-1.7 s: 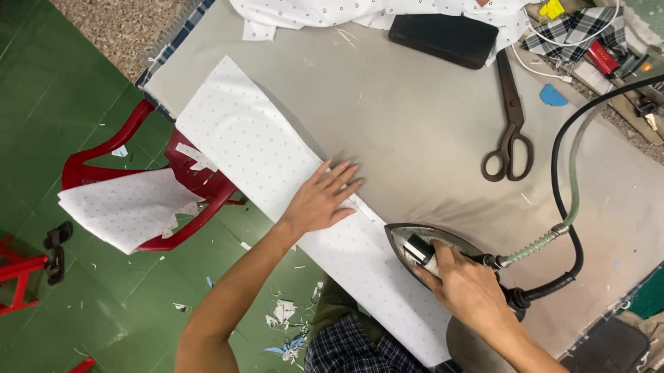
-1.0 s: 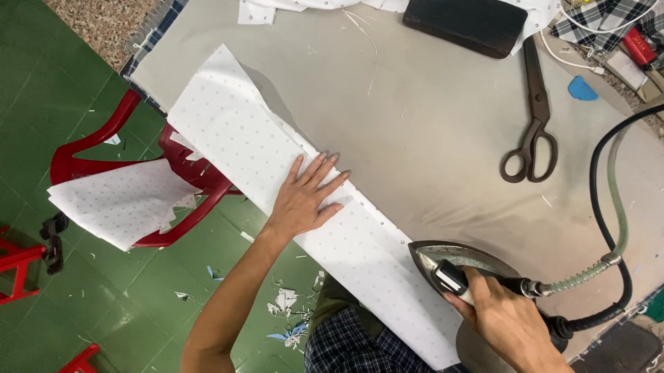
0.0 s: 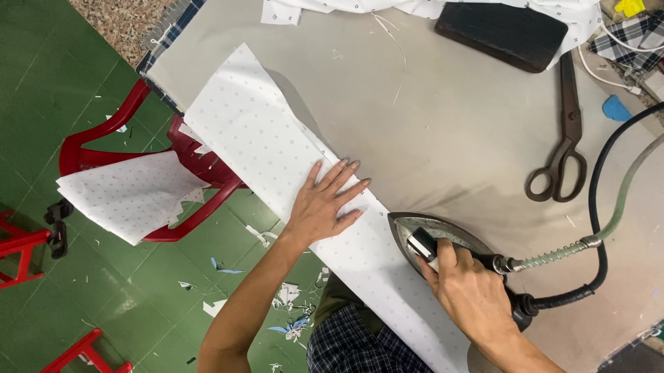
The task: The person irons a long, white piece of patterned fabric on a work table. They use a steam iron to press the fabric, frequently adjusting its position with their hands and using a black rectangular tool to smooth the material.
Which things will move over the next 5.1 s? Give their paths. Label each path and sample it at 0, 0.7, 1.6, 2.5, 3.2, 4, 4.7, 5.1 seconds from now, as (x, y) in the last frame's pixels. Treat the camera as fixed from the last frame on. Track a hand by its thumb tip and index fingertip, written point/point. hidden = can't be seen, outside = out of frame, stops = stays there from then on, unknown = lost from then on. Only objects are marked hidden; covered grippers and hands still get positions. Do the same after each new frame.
steam iron: (451, 259) (494, 304) (465, 275) (446, 252) (443, 248) (395, 208) stops
long white patterned fabric piece: (324, 212) (338, 231) (329, 220) (317, 216) (314, 210) (298, 199) (293, 202) (290, 199)
left hand: (363, 208)/(369, 181) (371, 220)/(375, 185) (388, 246)/(395, 214) (339, 187)/(344, 160) (340, 187)/(343, 160) (334, 183)/(337, 155) (296, 144)/(297, 115) (295, 139)/(297, 113)
right hand: (418, 262)/(448, 248) (466, 311)/(490, 281) (432, 282)/(463, 257) (420, 261)/(443, 237) (417, 258)/(444, 237) (371, 208)/(402, 202) (379, 212)/(409, 200) (377, 215)/(406, 193)

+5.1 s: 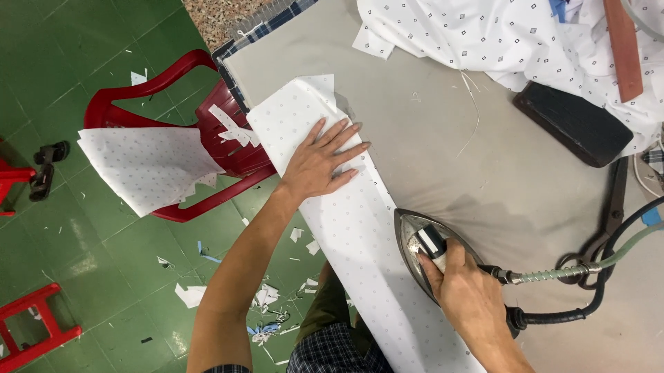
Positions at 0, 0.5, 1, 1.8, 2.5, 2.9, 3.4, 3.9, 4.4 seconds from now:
steam iron: (446, 261) (438, 246) (427, 228) (420, 221) (439, 251) (439, 250) (438, 249) (441, 254) (444, 256)
long white patterned fabric piece: (358, 233) (353, 227) (348, 219) (352, 233) (364, 240) (360, 226) (360, 226) (366, 242) (357, 233)
left hand: (358, 168)/(368, 144) (358, 168)/(367, 144) (359, 167)/(365, 142) (353, 167)/(357, 125) (371, 176)/(366, 177) (219, 98)/(208, 82) (285, 63)/(264, 25) (368, 159)/(380, 140) (352, 186)/(353, 162)
right hand: (421, 263)/(454, 249) (415, 244)/(446, 235) (404, 224)/(435, 222) (396, 206)/(423, 209) (417, 241)/(443, 238) (415, 242)/(443, 240) (414, 243)/(442, 236) (418, 246)/(441, 232) (451, 319)/(466, 288)

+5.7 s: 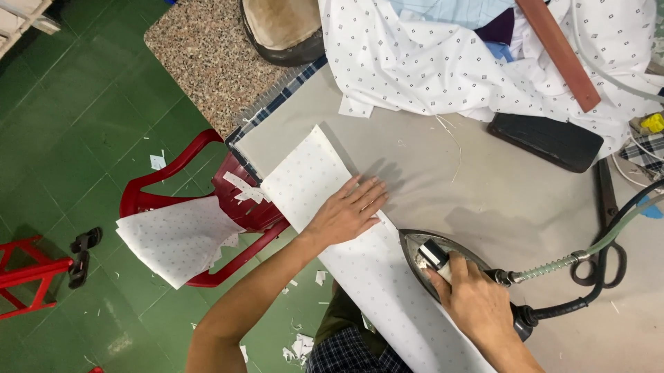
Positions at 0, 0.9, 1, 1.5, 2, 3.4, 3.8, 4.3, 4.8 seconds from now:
steam iron: (456, 274) (455, 279) (452, 275) (427, 248) (427, 246) (404, 220) (395, 213) (379, 193) (380, 195)
long white patterned fabric piece: (371, 259) (365, 251) (364, 250) (362, 244) (360, 241) (352, 236) (346, 232) stops
left hand: (381, 218)/(388, 194) (345, 195)/(351, 170) (345, 194)/(350, 170) (345, 193)/(348, 166) (336, 185)/(342, 163) (328, 175)/(330, 147) (327, 172)/(329, 147) (323, 171)/(325, 147) (320, 171)/(322, 144)
right hand: (430, 275)/(455, 260) (432, 286)/(453, 258) (429, 282)/(450, 257) (403, 252)/(428, 232) (406, 253)/(426, 224) (382, 225)/(407, 207) (375, 217)/(401, 205) (356, 193)/(382, 183) (356, 194)/(384, 184)

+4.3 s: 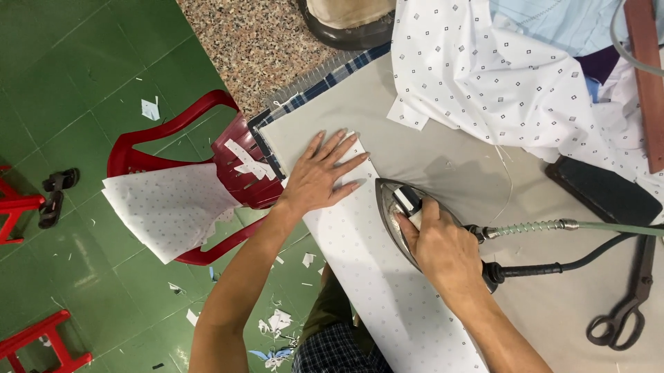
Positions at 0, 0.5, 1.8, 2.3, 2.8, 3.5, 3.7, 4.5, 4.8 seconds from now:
steam iron: (425, 226) (427, 228) (410, 202) (414, 207) (395, 178) (398, 168) (399, 171) (392, 168) (385, 158)
black rectangular pressing block: (604, 194) (604, 194) (604, 194) (604, 194) (604, 194) (604, 194) (604, 194) (538, 256) (430, 317)
left hand: (362, 183)/(369, 156) (357, 182)/(366, 152) (357, 178)/(362, 147) (357, 178)/(361, 143) (355, 177)/(343, 129) (559, 252)/(569, 230) (572, 233)/(591, 195) (569, 365)/(567, 360) (426, 351)/(449, 306)
right hand: (400, 220)/(428, 212) (400, 223)/(429, 212) (386, 191)/(415, 185) (390, 200)/(419, 195) (372, 160)/(401, 162) (369, 150)/(395, 151) (368, 153)/(395, 156) (364, 147)/(392, 148) (357, 135)/(389, 134)

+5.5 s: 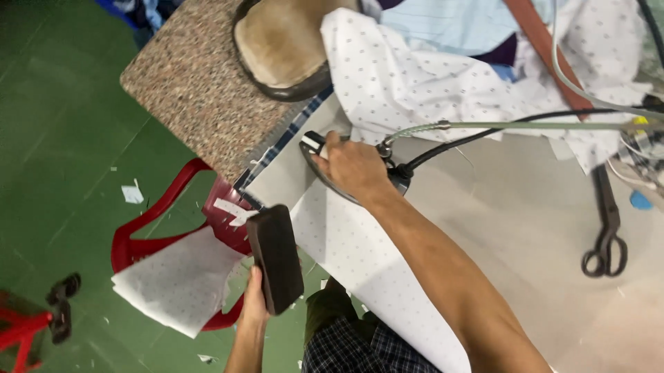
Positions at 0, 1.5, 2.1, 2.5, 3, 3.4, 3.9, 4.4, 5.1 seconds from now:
steam iron: (348, 168) outside outside outside (627, 332) (651, 346) stops
long white patterned fabric piece: (384, 280) (384, 280) (384, 280) (384, 280) (384, 280) (405, 297) (429, 305) (423, 306) (412, 298)
black rectangular pressing block: (275, 259) (500, 324) (533, 336) (556, 249) (636, 266) stops
large tailor's scissors: (608, 230) (608, 230) (608, 230) (620, 226) (624, 209) stops
left hand: (256, 268)/(282, 253) (518, 359)/(555, 343) outside/(586, 360) (583, 290)/(622, 268) (625, 335)/(650, 303) (461, 353)/(467, 317) (459, 351)/(467, 317) (353, 245)/(340, 214) (388, 240)/(386, 230)
right hand: (313, 157)/(335, 145) outside outside outside outside outside outside/(512, 363) outside (531, 362)/(543, 353)

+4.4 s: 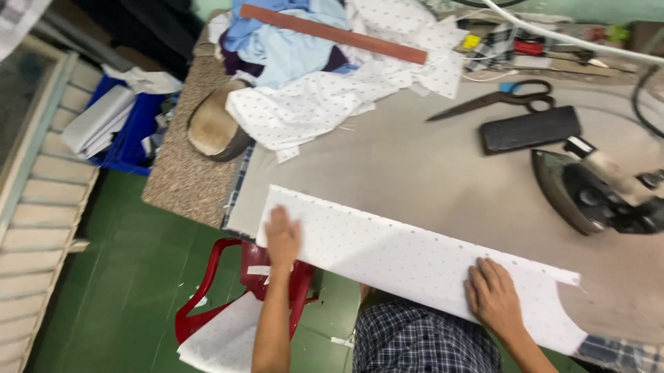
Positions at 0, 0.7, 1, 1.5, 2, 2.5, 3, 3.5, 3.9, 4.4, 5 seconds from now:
steam iron: (586, 189) (586, 189) (586, 189) (586, 189) (586, 189) (586, 189) (593, 190) (592, 218) (591, 200) (595, 203) (598, 213)
long white patterned fabric piece: (415, 264) (407, 260) (407, 263) (408, 266) (404, 262) (396, 253) (397, 249) (397, 249) (397, 247) (386, 245) (387, 250)
left hand: (297, 222)/(281, 205) (330, 210)/(325, 204) (303, 211)/(307, 207) (290, 219)/(297, 205) (319, 232)/(304, 214) (346, 234)/(333, 212) unknown
right hand: (464, 282)/(471, 266) (494, 254)/(494, 239) (494, 258)/(492, 248) (527, 309)/(522, 288) (477, 314)/(494, 280) (530, 255)/(537, 239) (579, 168)/(608, 167) (584, 200)/(612, 198) (585, 193)/(602, 180) (585, 193)/(604, 180) (570, 194)/(605, 185)

